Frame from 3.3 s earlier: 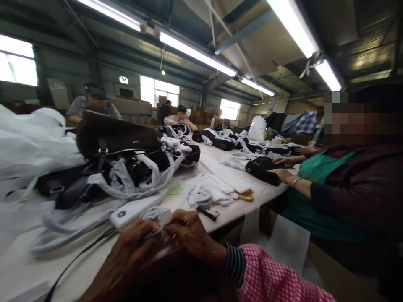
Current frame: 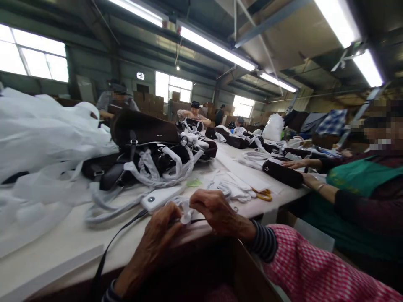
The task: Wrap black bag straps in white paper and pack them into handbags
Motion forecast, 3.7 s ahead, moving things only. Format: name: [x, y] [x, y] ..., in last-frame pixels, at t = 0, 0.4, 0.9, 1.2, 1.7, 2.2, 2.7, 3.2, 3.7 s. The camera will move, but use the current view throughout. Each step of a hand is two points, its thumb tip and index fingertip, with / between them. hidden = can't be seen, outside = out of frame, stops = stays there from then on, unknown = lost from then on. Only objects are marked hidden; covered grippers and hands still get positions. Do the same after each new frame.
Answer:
coiled black strap wrapped in white paper: [183, 209] [177, 211] [177, 210] [176, 209] [175, 210] [181, 214] [177, 216] [183, 217] [183, 216]
white serrated paper tie: [186, 215] [183, 220] [181, 210] [184, 220] [185, 217] [184, 219] [179, 220] [186, 219] [188, 218]
left hand: [179, 221]/[175, 224] [180, 223]/[177, 222] [179, 224]/[176, 225] [178, 225]/[180, 225] [183, 222]/[185, 229] [163, 229]/[175, 229] [169, 231]/[175, 227] [172, 223]/[175, 217] [179, 215]/[180, 210]
right hand: [185, 209]/[184, 214] [182, 214]/[183, 216] [175, 218]/[184, 222] [183, 213]/[187, 220] [180, 206]/[186, 215] [197, 208]/[197, 206] [195, 216]/[186, 223] [178, 212]/[180, 212] [126, 199]/[130, 201]

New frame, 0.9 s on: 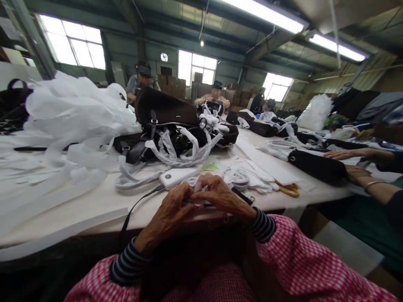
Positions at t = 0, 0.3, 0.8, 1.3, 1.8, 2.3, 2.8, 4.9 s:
coiled black strap wrapped in white paper: [194, 190] [193, 188] [192, 189] [197, 194] [193, 195] [199, 197] [198, 197] hidden
white serrated paper tie: [198, 190] [200, 200] [201, 197] [200, 199] [195, 199] [202, 200] [203, 199] hidden
left hand: [195, 202]/[192, 203] [195, 203]/[196, 203] [200, 202]/[201, 208] [180, 204]/[191, 207] [185, 206]/[191, 205] [189, 200]/[192, 195] [196, 194]/[197, 190] unknown
right hand: [192, 196]/[200, 202] [200, 194]/[203, 201] [197, 186]/[202, 196] [214, 191]/[214, 189] [211, 198]/[202, 203] [195, 192]/[197, 192] [147, 171]/[151, 174] [141, 133]/[141, 135]

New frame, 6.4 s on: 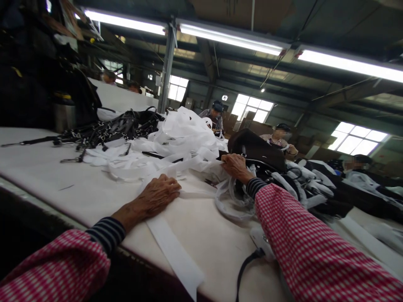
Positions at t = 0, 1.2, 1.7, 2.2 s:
long white paper strip: [164, 235] [166, 232] [199, 220] [192, 236]
small dark thread snips: [212, 183] [249, 185] [389, 293] hidden
right hand: [225, 164]/[223, 164] [258, 191]/[265, 198] outside [316, 251]/[305, 248]

